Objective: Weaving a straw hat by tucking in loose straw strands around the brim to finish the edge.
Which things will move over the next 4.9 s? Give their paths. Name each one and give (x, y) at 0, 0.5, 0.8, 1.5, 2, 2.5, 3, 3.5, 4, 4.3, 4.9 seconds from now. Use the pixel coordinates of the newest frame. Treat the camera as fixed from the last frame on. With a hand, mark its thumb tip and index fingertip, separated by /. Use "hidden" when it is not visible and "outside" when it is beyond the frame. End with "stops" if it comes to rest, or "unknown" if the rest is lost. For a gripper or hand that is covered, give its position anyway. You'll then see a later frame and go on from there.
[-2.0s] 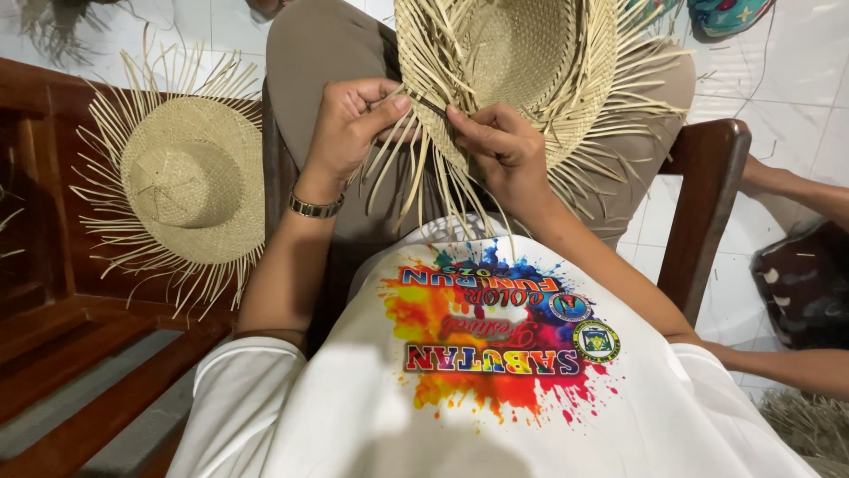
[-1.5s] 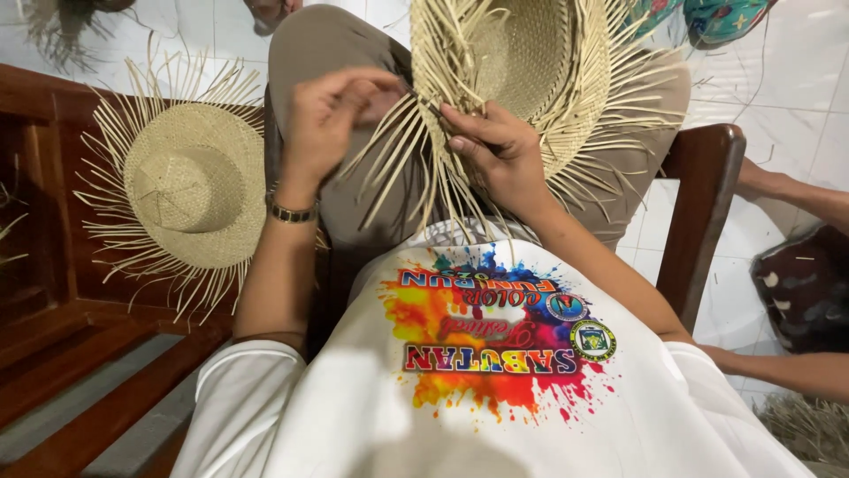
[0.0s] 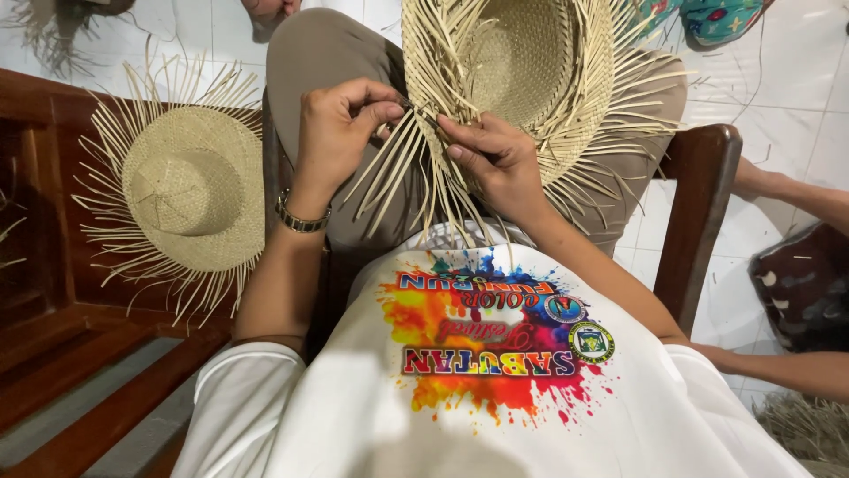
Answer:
woven straw hat with fringed brim: (509, 77) (512, 61) (509, 59) (510, 61) (516, 64) (515, 62) (508, 60) (510, 62) (509, 59) (513, 56) (535, 81)
thin metal weaving needle: (430, 116) (429, 117) (427, 118) (433, 117) (451, 127) (449, 134) (469, 138) (492, 161) (502, 157) (499, 129) (517, 118)
left hand: (399, 101)/(399, 102) (399, 100)/(397, 93) (402, 91)/(404, 91) (391, 91)/(410, 92) (382, 98)/(391, 108) (415, 116)/(419, 109) (398, 102)/(402, 96) (400, 100)/(400, 86) (408, 109)/(411, 102) (409, 106)/(411, 100) (420, 77)/(421, 66)
right hand: (448, 151)/(446, 119) (451, 153)/(447, 123) (450, 153)/(445, 124) (452, 152)/(447, 123) (452, 142)/(452, 115) (459, 152)/(457, 133) (497, 165)/(478, 142) (517, 188)/(502, 166) (504, 175)/(502, 152) (482, 150)/(490, 136) (483, 124)/(507, 137)

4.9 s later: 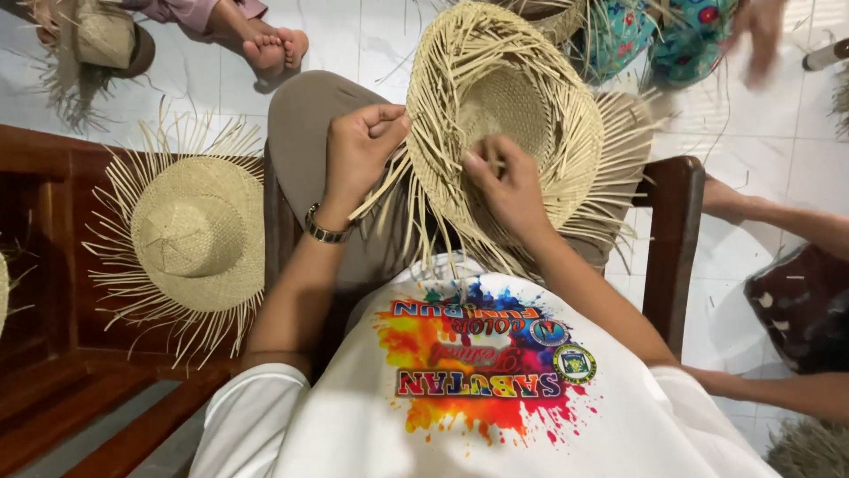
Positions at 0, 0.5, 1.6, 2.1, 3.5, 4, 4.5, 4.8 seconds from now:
woven straw hat with fringed brim: (504, 122) (502, 125) (495, 119) (491, 120) (486, 120) stops
thin metal weaving needle: (491, 154) (455, 147) (458, 152) (428, 161) (421, 156) (417, 152) stops
left hand: (402, 123)/(402, 113) (404, 134)/(400, 124) (397, 152)/(397, 146) (405, 152)/(369, 164) (407, 148)/(396, 163) (403, 145)/(388, 164) (403, 145)/(396, 157) (398, 139)/(393, 153)
right hand: (461, 160)/(484, 171) (434, 158)/(447, 171) (443, 165)/(452, 161) (473, 209)/(442, 169) (447, 191)/(436, 164) (456, 195)/(430, 159) (441, 191)/(427, 156) (440, 188)/(429, 157)

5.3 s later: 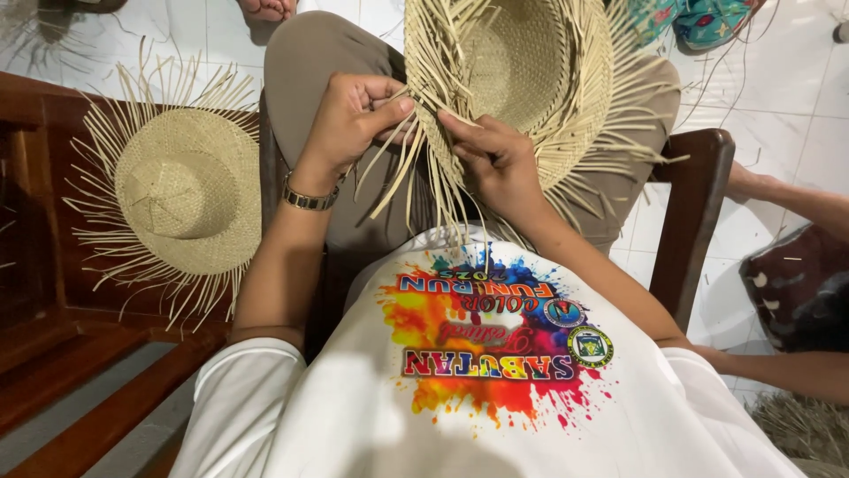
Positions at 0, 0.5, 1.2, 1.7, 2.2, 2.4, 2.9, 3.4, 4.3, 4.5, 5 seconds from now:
thin metal weaving needle: (435, 110) (431, 123) (428, 107) (433, 103) (427, 105) (428, 108) (429, 107) (434, 110) (460, 138) (468, 142) (499, 179)
left hand: (417, 102)/(408, 118) (416, 91)/(408, 111) (389, 89)/(411, 104) (394, 112)/(397, 133) (401, 90)/(402, 94) (402, 91)/(403, 95) (401, 89)/(411, 89) (381, 72)/(381, 70) (422, 96)/(425, 95) (423, 93)/(426, 91) (415, 95)/(415, 82)
right hand: (455, 147)/(446, 115) (463, 156)/(442, 133) (448, 146)/(441, 114) (451, 141)/(447, 109) (450, 146)/(443, 115) (450, 149)/(440, 116) (451, 147)/(441, 115) (446, 148)/(446, 113) (473, 151)/(465, 135) (476, 155)/(471, 136) (512, 190)/(506, 171)

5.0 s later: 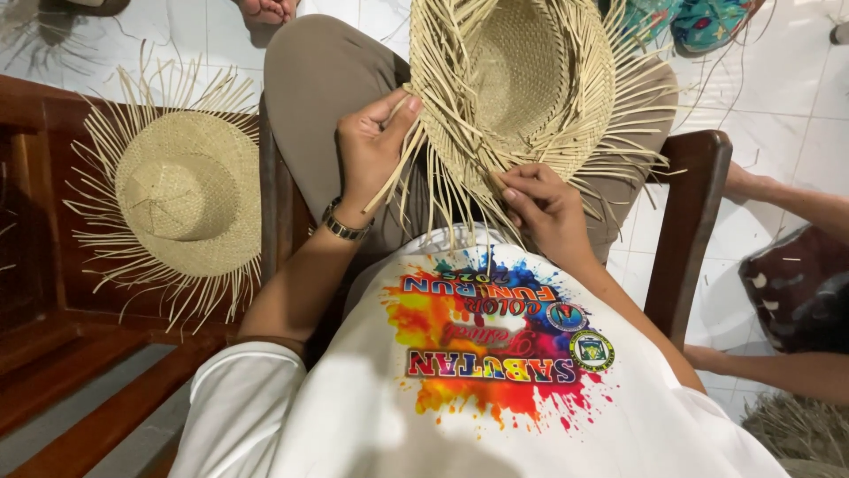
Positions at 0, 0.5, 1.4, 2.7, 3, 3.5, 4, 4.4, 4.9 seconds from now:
thin metal weaving needle: (495, 181) (502, 189) (497, 148) (470, 136) (504, 95) (439, 131) stops
left hand: (411, 97)/(411, 85) (412, 101)/(413, 95) (404, 103)/(407, 96) (418, 108)/(413, 122) (413, 113)/(394, 135) (411, 111)/(405, 127) (409, 114)/(409, 120) stops
right hand: (508, 192)/(501, 172) (508, 203)/(505, 183) (504, 191)/(493, 161) (449, 139)/(471, 158) (474, 134)/(490, 101) (483, 179)/(457, 145) (488, 178)/(452, 140) (473, 167)/(452, 137) (466, 166)/(452, 140)

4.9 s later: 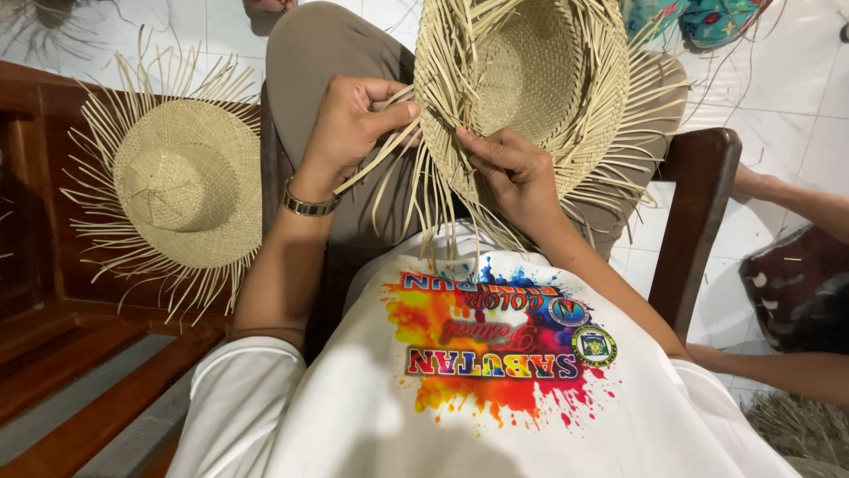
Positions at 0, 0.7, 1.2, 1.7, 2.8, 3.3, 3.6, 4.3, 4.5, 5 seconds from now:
thin metal weaving needle: (446, 122) (439, 115) (435, 111) (432, 109) (433, 98) (436, 96) (436, 95) (435, 97) stops
left hand: (423, 108)/(423, 115) (419, 100)/(410, 119) (414, 93)/(416, 99) (414, 95)/(413, 112) (390, 90)/(387, 85) (399, 85)/(403, 84) (399, 87)/(404, 86) (405, 85)/(415, 77) (403, 85)/(421, 68) (394, 74)/(416, 69)
right hand: (477, 161)/(464, 134) (478, 157)/(453, 124) (459, 151)/(450, 121) (461, 147)/(445, 117) (452, 135)/(444, 104) stops

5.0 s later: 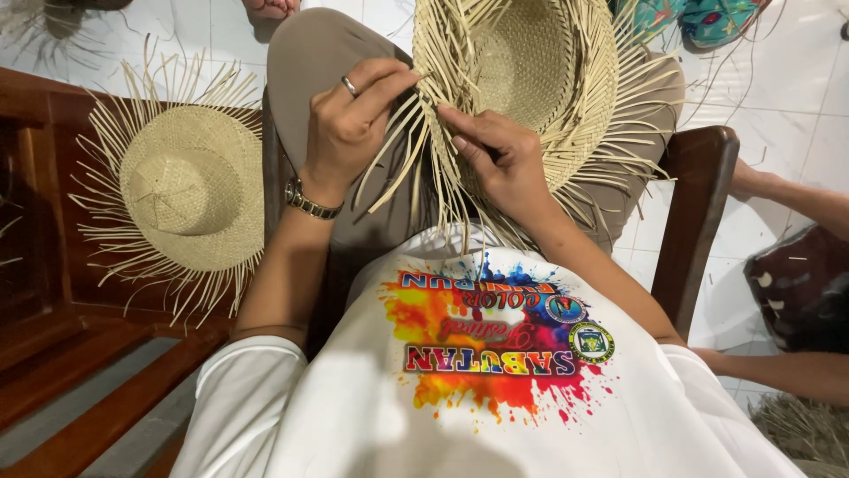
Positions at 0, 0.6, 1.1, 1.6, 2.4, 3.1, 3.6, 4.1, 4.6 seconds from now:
woven straw hat with fringed brim: (516, 73) (509, 72) (516, 73) (519, 74) (523, 75) (520, 76) (521, 79) (523, 80) (523, 94)
thin metal weaving needle: (435, 105) (452, 132) (451, 124) (458, 130) (470, 138) (511, 172) (520, 175) (544, 137) (519, 107)
left hand: (392, 77)/(414, 72) (397, 77)/(391, 78) (409, 94)/(378, 147) (421, 99)/(430, 100) (425, 101)/(430, 118) (421, 101)/(424, 91) (425, 101)/(424, 92) (433, 111)/(425, 100) (419, 83)/(419, 65)
right hand: (453, 140)/(444, 108) (448, 141)/(455, 129) (454, 137)/(457, 120) (468, 141)/(458, 140) (480, 164)/(474, 138) (526, 195)/(519, 172) (530, 194)/(524, 168) (517, 155)/(525, 129) (495, 133)/(500, 130)

